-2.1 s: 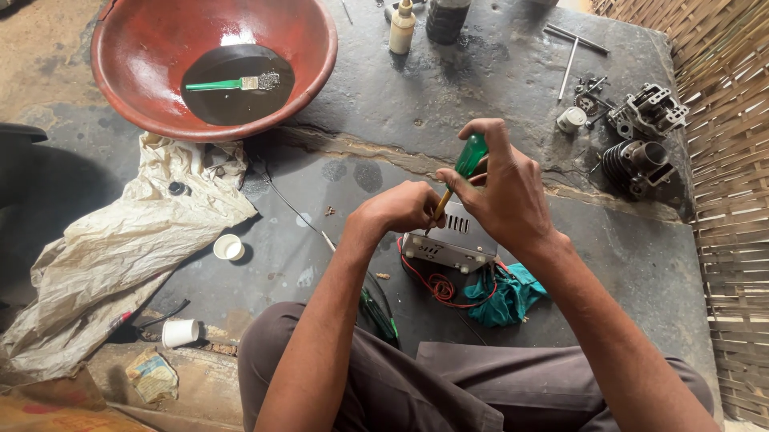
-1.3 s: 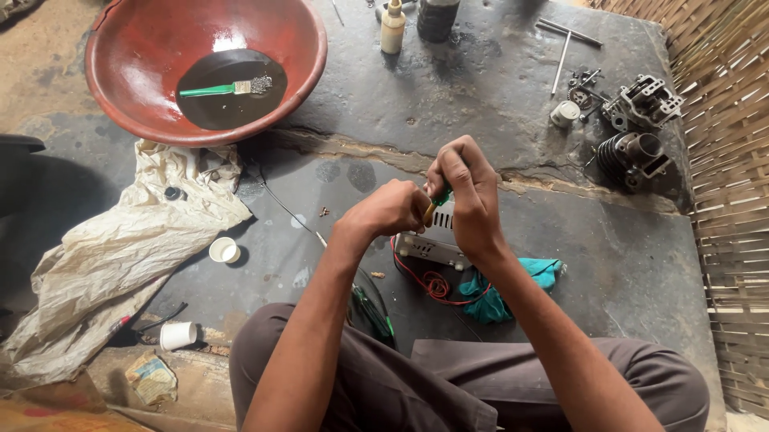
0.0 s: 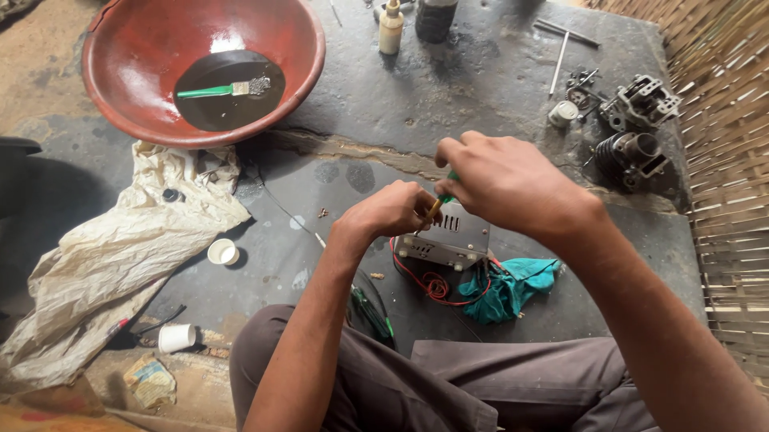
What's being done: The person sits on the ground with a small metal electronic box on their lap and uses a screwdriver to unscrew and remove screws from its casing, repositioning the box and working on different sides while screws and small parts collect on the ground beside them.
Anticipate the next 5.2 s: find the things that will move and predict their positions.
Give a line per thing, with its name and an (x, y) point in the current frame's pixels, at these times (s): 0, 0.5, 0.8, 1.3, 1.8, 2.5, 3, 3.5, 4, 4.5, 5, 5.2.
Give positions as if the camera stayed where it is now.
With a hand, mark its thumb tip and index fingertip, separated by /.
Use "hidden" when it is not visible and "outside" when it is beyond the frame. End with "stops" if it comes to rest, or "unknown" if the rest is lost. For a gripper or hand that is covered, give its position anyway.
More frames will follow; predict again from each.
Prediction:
left hand: (424, 225)/(432, 222) (433, 227)/(439, 221) (432, 231)/(438, 221) (431, 233)/(434, 222) (433, 234)/(439, 222) (420, 230)/(426, 227) (417, 228)/(429, 227) (413, 228)/(427, 226) (412, 229)/(427, 227) stops
right hand: (448, 185)/(447, 164) (443, 200)/(460, 176) (450, 198)/(459, 186) (447, 205)/(478, 186) (445, 212)/(480, 189) (447, 198)/(457, 188) (439, 200)/(452, 177) (449, 202)/(452, 174) (454, 203)/(455, 175) (450, 197)/(453, 172) (448, 203)/(441, 166) (448, 204)/(443, 166)

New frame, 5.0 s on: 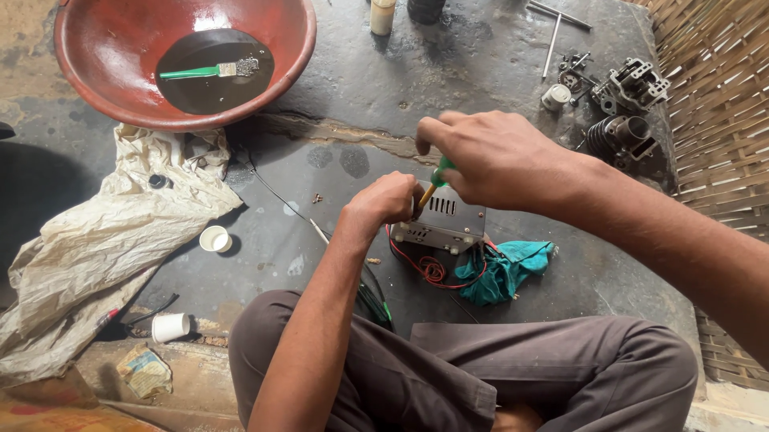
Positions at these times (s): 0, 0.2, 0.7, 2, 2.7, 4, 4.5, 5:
green-handled screwdriver with yellow shaft: (437, 180) (436, 179) (441, 178) (519, 164) (515, 180) (496, 192) (494, 194) (493, 200)
vented metal electronic box: (440, 216) (440, 215) (442, 215) (441, 216) (441, 216) (423, 214) stops
left hand: (402, 214)/(414, 212) (403, 216)/(415, 214) (412, 218)/(421, 212) (451, 208)/(460, 202) (319, 185)/(322, 179) (457, 226)/(465, 218) (457, 224)/(468, 221) (446, 231)/(468, 198)
right hand: (439, 181)/(432, 144) (440, 182)/(434, 144) (443, 173)/(438, 146) (531, 148)/(545, 139) (536, 194)/(509, 169) (496, 189)/(509, 176) (497, 188)/(510, 173) (500, 207)/(508, 191)

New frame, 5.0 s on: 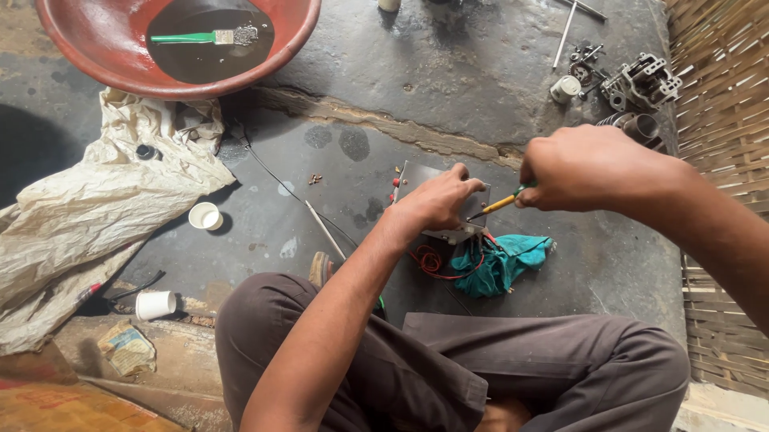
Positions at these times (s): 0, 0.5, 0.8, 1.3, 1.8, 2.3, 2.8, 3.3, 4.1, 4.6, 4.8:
green-handled screwdriver with yellow shaft: (518, 194) (517, 187) (518, 189) (525, 183) (531, 176) stops
vented metal electronic box: (443, 203) (443, 206) (444, 207) (448, 203) (461, 194) stops
left hand: (458, 223)/(483, 190) (482, 216)/(499, 200) (507, 204)/(496, 203) (504, 206)/(503, 199) (501, 199)/(502, 191) (507, 202)/(502, 196) (504, 202)/(505, 195) (503, 206)/(501, 197) (505, 201)/(503, 194) stops
right hand: (526, 203)/(533, 186) (537, 186)/(539, 175) (520, 183)/(566, 172) (533, 185)/(539, 169) (527, 171)/(550, 154) (532, 191)/(554, 170) (546, 181)/(532, 160) (535, 184)/(549, 151) (529, 175)/(553, 155) (527, 170)/(565, 154) (531, 169)/(553, 157)

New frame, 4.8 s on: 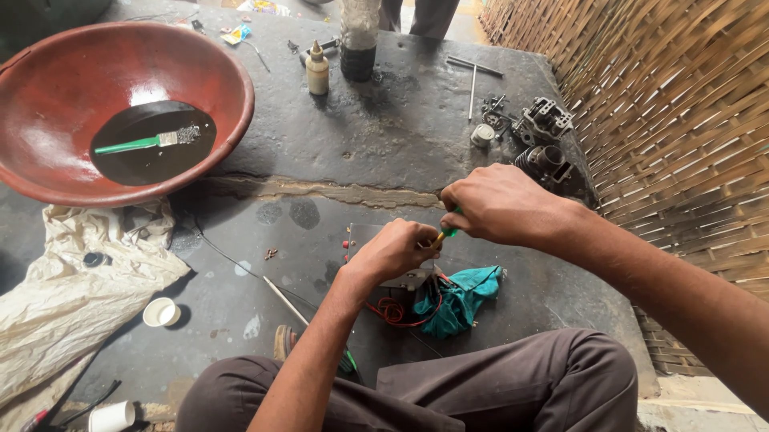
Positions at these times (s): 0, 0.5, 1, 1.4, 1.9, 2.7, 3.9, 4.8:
left hand: (438, 251)/(436, 246) (436, 254)/(439, 243) (434, 254)/(437, 248) (432, 254)/(436, 250) (433, 256)/(438, 250) (432, 259)/(432, 252) (421, 260)/(425, 256) (409, 260)/(420, 257)
right hand: (445, 223)/(462, 209) (453, 227)/(464, 217) (450, 233)/(460, 218) (448, 236)/(459, 218) (448, 235)/(478, 227) (442, 234)/(451, 221) (447, 226)/(477, 231) (439, 231)/(447, 214)

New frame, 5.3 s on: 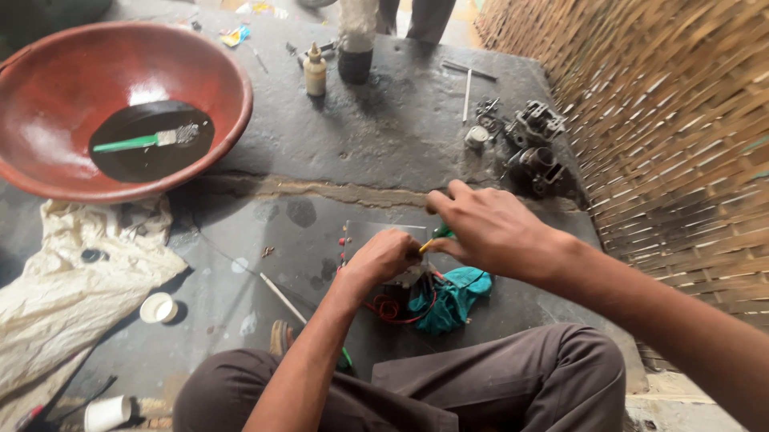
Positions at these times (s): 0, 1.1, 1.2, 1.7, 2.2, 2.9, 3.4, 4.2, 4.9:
green-handled screwdriver with yellow shaft: (439, 235) (461, 257) (465, 257) (470, 260) (479, 264) (466, 269) (472, 266) (476, 272) (463, 265)
vented metal electronic box: (387, 254) (384, 254) (384, 254) (383, 252) (387, 259) (397, 266) stops
left hand: (416, 261)/(419, 257) (415, 261)/(407, 257) (411, 261)/(403, 259) (410, 256)/(398, 258) (404, 257)/(400, 252) (342, 220)/(341, 214) (250, 261)/(247, 257) (269, 210)/(248, 192) (411, 239)/(436, 212)
right hand: (437, 240)/(450, 211) (470, 264)/(461, 260) (473, 262)/(462, 258) (482, 254)/(460, 256) (488, 258)/(466, 261) (478, 272)/(461, 269) (482, 267)/(467, 265) (485, 269)/(469, 265) (469, 283)/(464, 262)

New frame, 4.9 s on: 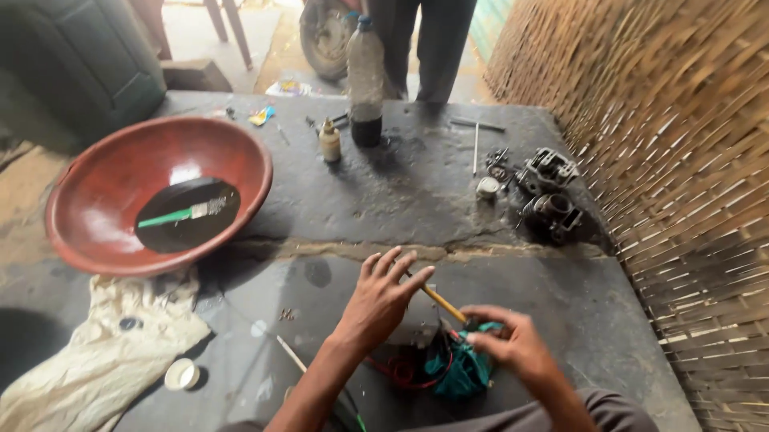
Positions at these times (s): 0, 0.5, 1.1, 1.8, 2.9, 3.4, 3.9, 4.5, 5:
green-handled screwdriver with yellow shaft: (463, 318) (458, 265) (446, 267) (445, 268) (448, 275) (449, 276) (456, 271) (452, 288) (450, 268)
left hand: (402, 292)/(424, 262) (442, 301)/(440, 293) (441, 299)/(442, 293) (440, 299)/(441, 293) (440, 302)/(439, 294) (437, 303)/(439, 298) (439, 303)/(439, 298) (432, 303)/(440, 295) (438, 302)/(442, 293)
right hand: (470, 339)/(464, 315) (461, 251)/(473, 237) (440, 256)/(454, 239) (439, 257)/(452, 240) (449, 270)/(453, 263) (450, 275)/(467, 268) (455, 264)/(474, 258) (467, 290)/(453, 277) (457, 258)/(469, 248)

